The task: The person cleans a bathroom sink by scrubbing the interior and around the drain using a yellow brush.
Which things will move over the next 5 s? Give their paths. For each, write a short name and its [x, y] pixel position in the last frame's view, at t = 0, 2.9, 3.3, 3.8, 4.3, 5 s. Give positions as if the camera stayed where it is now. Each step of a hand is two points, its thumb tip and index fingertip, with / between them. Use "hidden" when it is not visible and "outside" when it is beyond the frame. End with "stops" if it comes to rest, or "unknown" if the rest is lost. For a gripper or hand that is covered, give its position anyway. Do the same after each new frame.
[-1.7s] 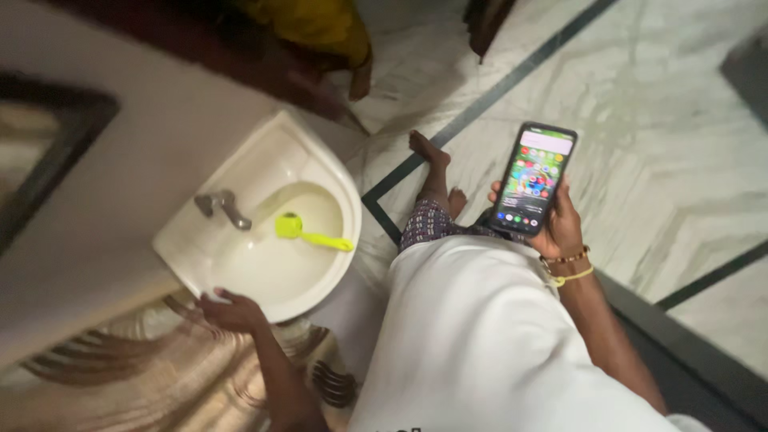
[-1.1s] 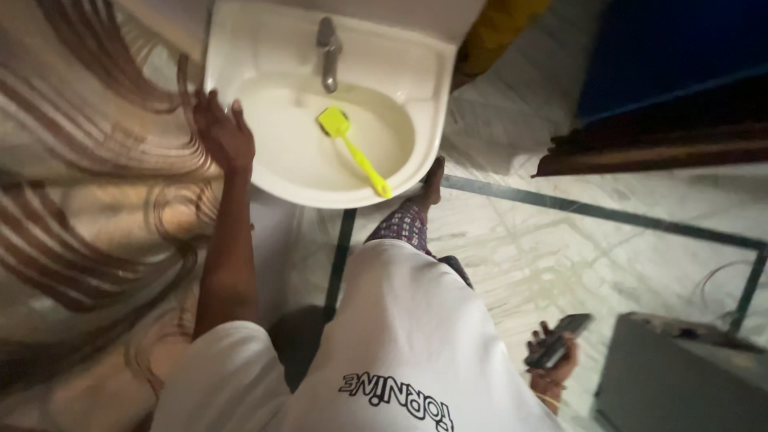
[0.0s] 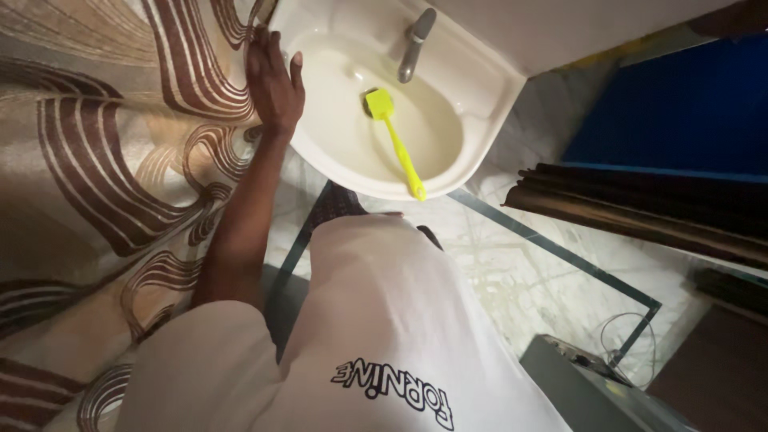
yellow scrub brush: [395, 140] [421, 130] [418, 132] [348, 139] [381, 164] [434, 150]
left hand: [298, 54]/[273, 31] [276, 48]/[268, 62] [277, 42]/[264, 55] [261, 37]/[264, 56] [266, 32]/[265, 47] [272, 27]/[265, 34]
right hand: [474, 273]/[467, 271] [449, 157]/[441, 133] [446, 160]/[440, 136] [381, 167]/[370, 138] [407, 188]/[396, 159] [433, 188]/[437, 162]

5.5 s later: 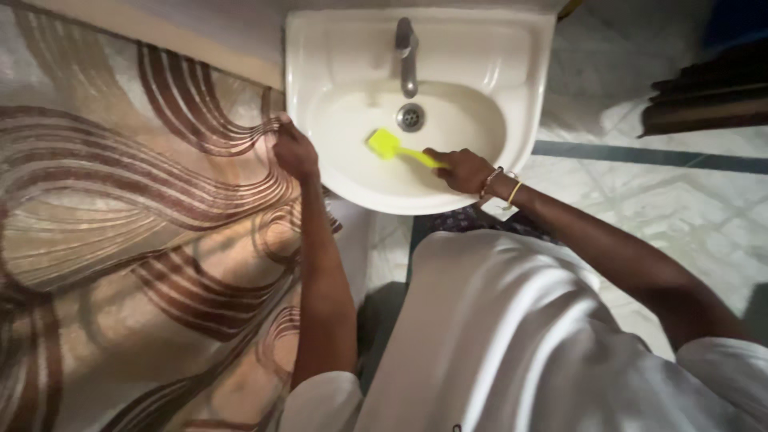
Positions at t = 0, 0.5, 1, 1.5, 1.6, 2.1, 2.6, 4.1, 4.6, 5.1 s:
yellow scrub brush: [409, 154] [381, 147] [431, 155] [446, 123] [423, 134] [522, 141] [507, 152] [398, 125] [445, 128] [484, 136]
left hand: [285, 113]/[290, 121] [283, 116]/[286, 121] [281, 109]/[285, 118] [278, 113]/[284, 118] [281, 113]/[285, 118] [292, 118]/[299, 126] [295, 117]/[303, 130] [283, 124]/[290, 128] stops
right hand: [433, 171]/[421, 147] [414, 163]/[400, 141] [455, 176]/[439, 154] [469, 152]/[460, 119] [443, 157]/[433, 128] [562, 176]/[548, 144] [551, 176]/[546, 154] [432, 150]/[426, 129] [472, 161]/[469, 136] [507, 179]/[509, 152]

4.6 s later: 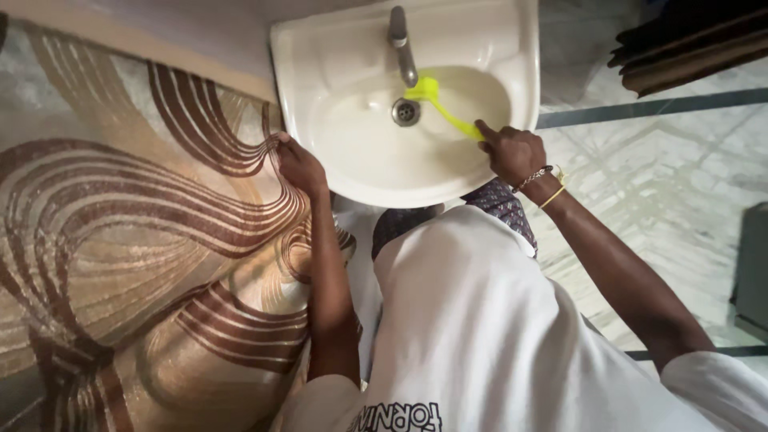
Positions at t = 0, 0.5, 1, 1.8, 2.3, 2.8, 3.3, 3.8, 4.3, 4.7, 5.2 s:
yellow scrub brush: [449, 116] [488, 119] [499, 124] [457, 154] [422, 157] [404, 140] [376, 157] [441, 122] [430, 125] [429, 155] [471, 155]
right hand: [480, 145]/[474, 121] [518, 158]/[516, 131] [528, 160]/[523, 130] [488, 167]/[484, 156] [457, 166]/[453, 153] [427, 154]/[423, 149] [417, 171]/[411, 158] [463, 155]/[460, 139] [452, 147]/[448, 134] [465, 158]/[460, 146] [502, 165]/[503, 155]

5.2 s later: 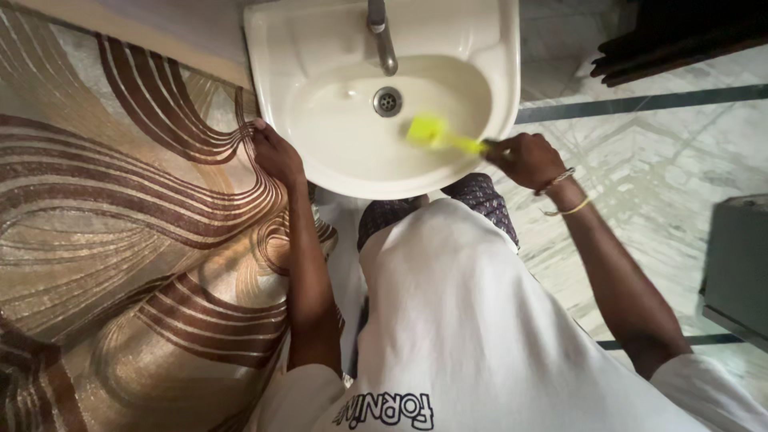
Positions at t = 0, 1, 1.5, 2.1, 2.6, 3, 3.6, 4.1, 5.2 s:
yellow scrub brush: [455, 140] [464, 110] [423, 103] [397, 128] [371, 109] [367, 143] [416, 111] [425, 117] [451, 145]
right hand: [486, 150]/[488, 140] [482, 133]/[493, 132] [443, 129]/[449, 123] [431, 129]/[437, 126] [406, 118]/[412, 124] [415, 136]/[419, 142] [439, 126]/[447, 120] [454, 128]/[462, 123] [489, 159]/[482, 135]

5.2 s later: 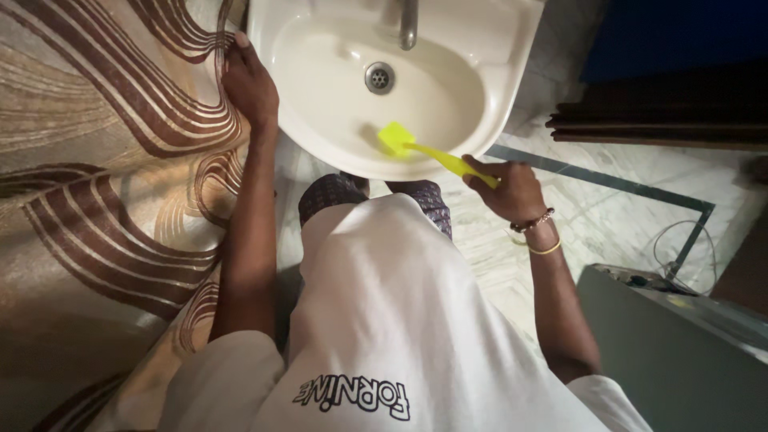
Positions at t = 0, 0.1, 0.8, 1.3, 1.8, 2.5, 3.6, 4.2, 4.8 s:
yellow scrub brush: [434, 154] [453, 141] [428, 151] [408, 116] [396, 118] [373, 86] [404, 143] [406, 136] [373, 106]
right hand: [464, 179]/[466, 155] [472, 173]/[474, 153] [460, 175]/[462, 151] [429, 141]/[438, 121] [424, 140]/[431, 120] [391, 119]/[397, 104] [437, 159]/[433, 142] [423, 154]/[421, 136] [389, 140]/[389, 116]

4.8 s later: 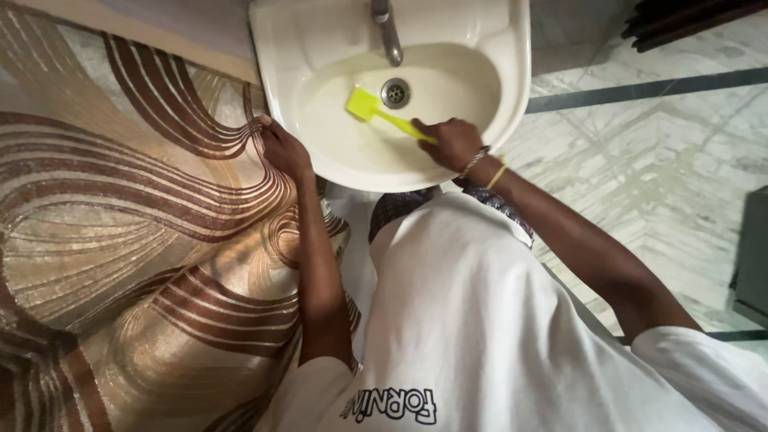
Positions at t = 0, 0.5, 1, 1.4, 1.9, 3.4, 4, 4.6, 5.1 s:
yellow scrub brush: [395, 120] [430, 124] [440, 104] [395, 107] [387, 136] [471, 131] [468, 125] [482, 117] [432, 104]
left hand: [264, 116]/[283, 127] [269, 115]/[282, 125] [270, 117]/[279, 119] [270, 118]/[281, 124] [270, 119]/[281, 124] [272, 116]/[286, 126] [297, 105]/[270, 97] [385, 25]/[396, 3] outside/[389, 2]
right hand: [420, 144]/[413, 121] [459, 144]/[454, 123] [466, 130]/[462, 106] [419, 133]/[417, 112] [424, 146]/[417, 127] [497, 159]/[492, 128] [485, 155]/[487, 127] [499, 149]/[501, 126] [463, 129]/[451, 120]

